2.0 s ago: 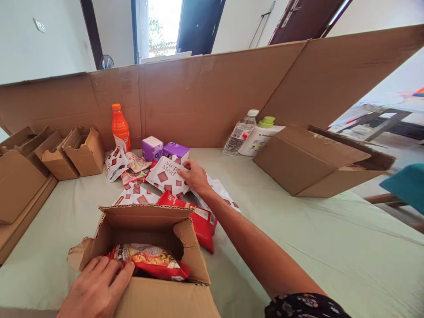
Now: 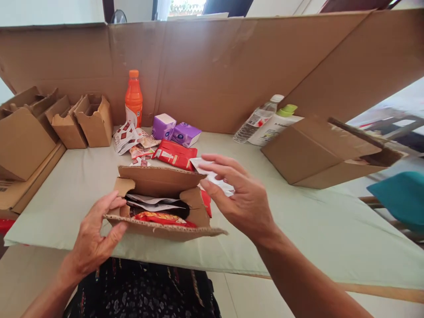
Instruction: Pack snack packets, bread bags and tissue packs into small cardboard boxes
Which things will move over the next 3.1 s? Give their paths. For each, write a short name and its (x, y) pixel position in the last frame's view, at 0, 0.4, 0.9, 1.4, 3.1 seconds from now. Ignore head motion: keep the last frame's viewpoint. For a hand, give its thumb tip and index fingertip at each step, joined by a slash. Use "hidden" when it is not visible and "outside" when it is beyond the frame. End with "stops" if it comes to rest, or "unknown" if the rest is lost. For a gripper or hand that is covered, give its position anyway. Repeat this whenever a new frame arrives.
small cardboard box: (162, 208) (163, 209) (131, 220) (335, 289) hidden
red snack packet: (205, 201) (205, 201) (205, 201) (205, 201) (166, 177)
left hand: (121, 219)/(118, 191) (123, 209)/(131, 197) unknown
right hand: (202, 181)/(193, 168) (194, 239)/(179, 201) (168, 257)/(157, 222) outside/(378, 287) (175, 188)/(178, 174)

